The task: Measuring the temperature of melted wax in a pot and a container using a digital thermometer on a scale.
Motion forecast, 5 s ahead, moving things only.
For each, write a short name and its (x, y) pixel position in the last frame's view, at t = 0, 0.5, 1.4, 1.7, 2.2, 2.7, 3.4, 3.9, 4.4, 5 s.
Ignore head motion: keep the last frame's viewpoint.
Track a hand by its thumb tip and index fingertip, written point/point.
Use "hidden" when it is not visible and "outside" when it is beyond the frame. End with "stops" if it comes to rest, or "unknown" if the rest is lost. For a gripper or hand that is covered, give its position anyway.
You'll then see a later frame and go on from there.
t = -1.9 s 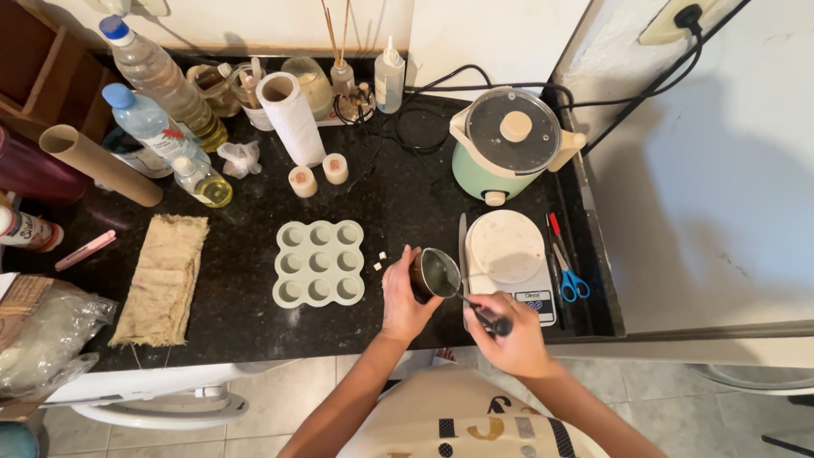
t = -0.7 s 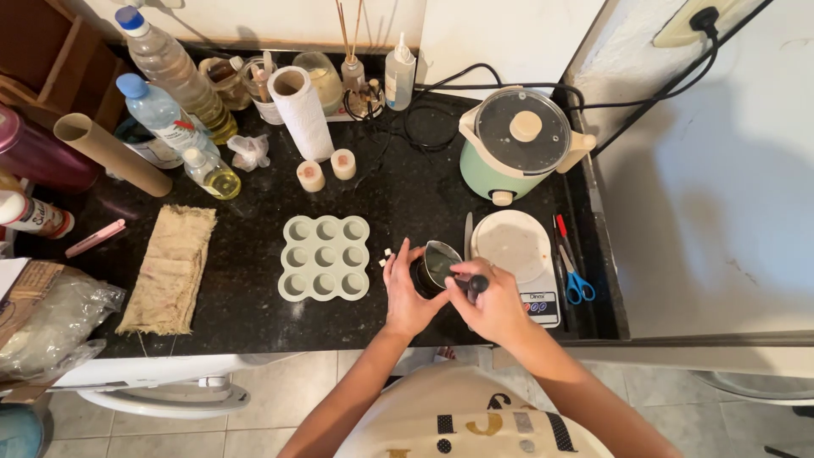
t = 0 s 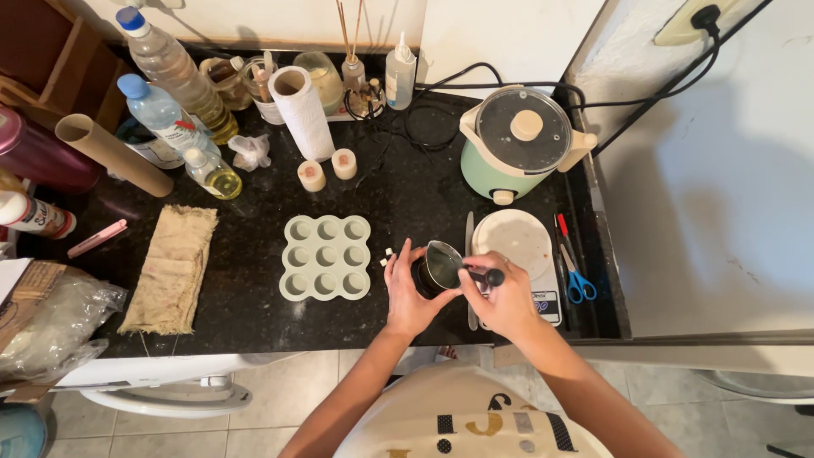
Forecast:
black digital probe thermometer: (485, 276) (485, 273) (494, 271) (491, 265) (480, 258) (465, 249) (474, 247) (467, 251) stops
left hand: (463, 296)/(408, 240) (461, 297)/(409, 240) (457, 301)/(415, 234) (463, 297)/(413, 233) (454, 296)/(416, 230) (447, 298)/(413, 231) stops
right hand: (462, 273)/(463, 262) (463, 268)/(465, 259) (476, 272)/(474, 259) (471, 265)/(474, 252) (459, 256)/(461, 244) (446, 252)/(448, 240) stops

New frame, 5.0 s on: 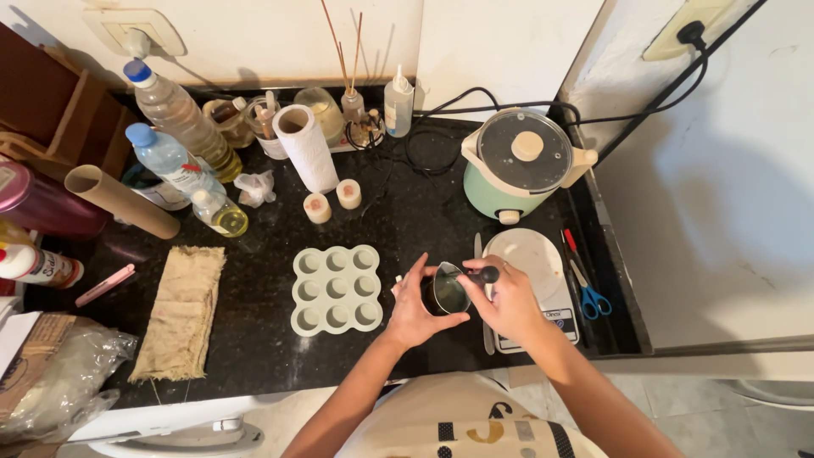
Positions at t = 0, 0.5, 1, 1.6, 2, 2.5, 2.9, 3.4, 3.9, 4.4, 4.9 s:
black digital probe thermometer: (480, 275) (480, 278) (482, 278) (478, 277) (485, 273) (484, 266) (495, 266) (481, 299) (452, 265) (490, 271) (481, 290)
right hand: (465, 276)/(464, 264) (462, 278)/(460, 264) (463, 279)/(462, 265) (459, 280)/(458, 266) (466, 277)/(464, 263) (464, 275)/(463, 261) (475, 272)/(475, 259) (465, 301)/(473, 292) (439, 269)/(451, 273) (468, 276)/(468, 263) (463, 293)/(461, 280)

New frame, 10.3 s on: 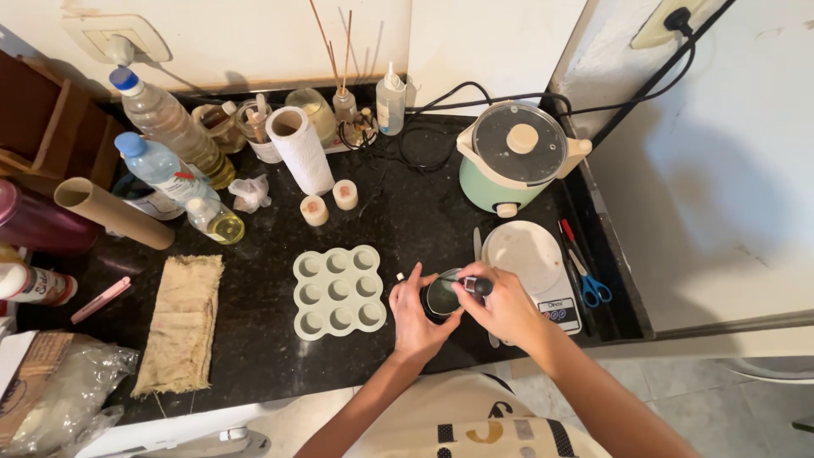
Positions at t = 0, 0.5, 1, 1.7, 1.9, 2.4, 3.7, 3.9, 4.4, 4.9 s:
small metal pouring pitcher: (443, 295) (445, 293) (445, 292) (442, 291) (444, 289) (444, 295) (462, 299) stops
black digital probe thermometer: (474, 285) (493, 277) (494, 271) (467, 298) (454, 316) (484, 276) (518, 289) (509, 297) (515, 298) (523, 288)
left hand: (458, 313)/(420, 264) (458, 313)/(420, 264) (457, 312)/(421, 264) (454, 312)/(420, 265) (443, 310)/(418, 266) (461, 314)/(419, 267) (465, 319)/(438, 281) stops
right hand: (455, 287)/(456, 274) (471, 280)/(474, 271) (471, 273)/(481, 267) (448, 297)/(452, 286) (436, 312)/(435, 300) (467, 283)/(465, 272) (495, 299)/(493, 293) (484, 308)/(482, 300) (489, 305)/(487, 298) (497, 296)/(495, 290)

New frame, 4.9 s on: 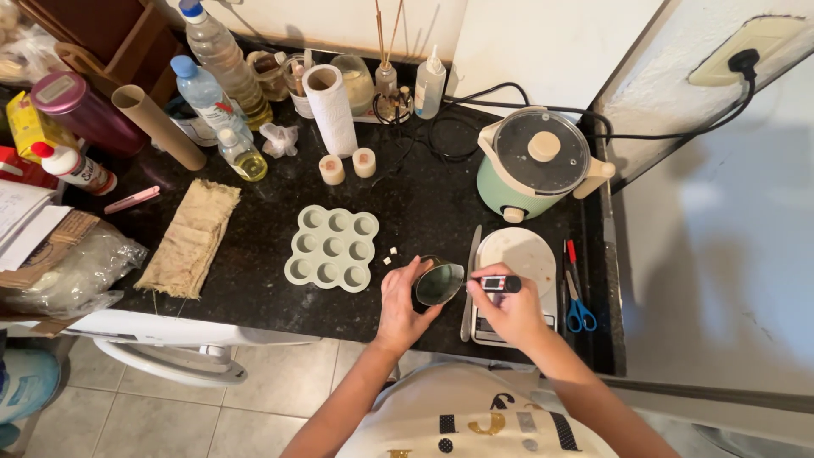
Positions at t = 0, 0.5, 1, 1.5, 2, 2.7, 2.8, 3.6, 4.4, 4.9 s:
black digital probe thermometer: (496, 284) (478, 287) (496, 280) (476, 281) (493, 285) (470, 317) (480, 323) (492, 292) (493, 294) (465, 245)
right hand: (469, 284)/(469, 278) (452, 286)/(452, 279) (471, 283)/(473, 277) (453, 283)/(453, 274) (465, 286)/(465, 279) (447, 313)/(447, 302) (455, 319)/(459, 306) (466, 293)/(466, 287) (467, 291)/(470, 284) (441, 253)/(442, 249)

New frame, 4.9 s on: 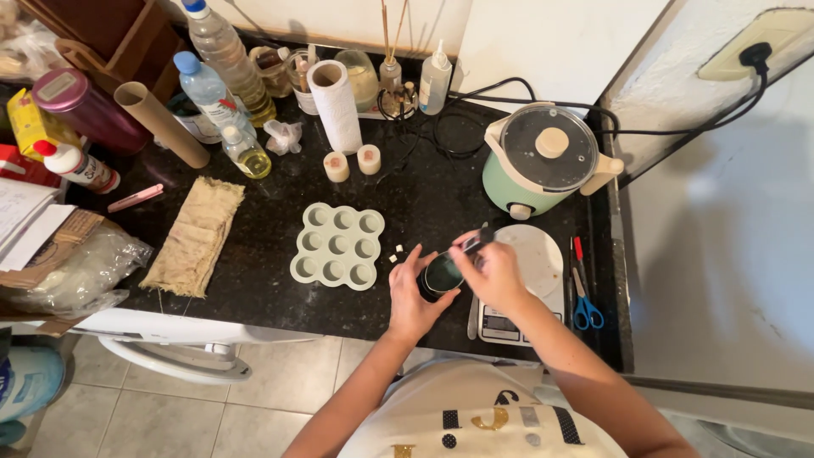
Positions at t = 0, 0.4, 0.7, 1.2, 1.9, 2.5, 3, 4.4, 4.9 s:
black digital probe thermometer: (474, 243) (476, 276) (481, 247) (485, 254) (474, 303) (463, 321) (465, 319) (467, 311) (475, 307)
left hand: (455, 294)/(419, 245) (454, 294)/(420, 245) (454, 293)/(419, 245) (454, 293)/(419, 245) (444, 293)/(420, 238) (438, 291)/(421, 241) stops
right hand: (450, 251)/(451, 246) (454, 279)/(457, 275) (459, 253)/(463, 247) (464, 258)/(467, 253) (453, 297)/(452, 284) (439, 311)/(444, 296) (442, 310)/(446, 295) (444, 297)/(444, 289) (452, 295)/(455, 287)

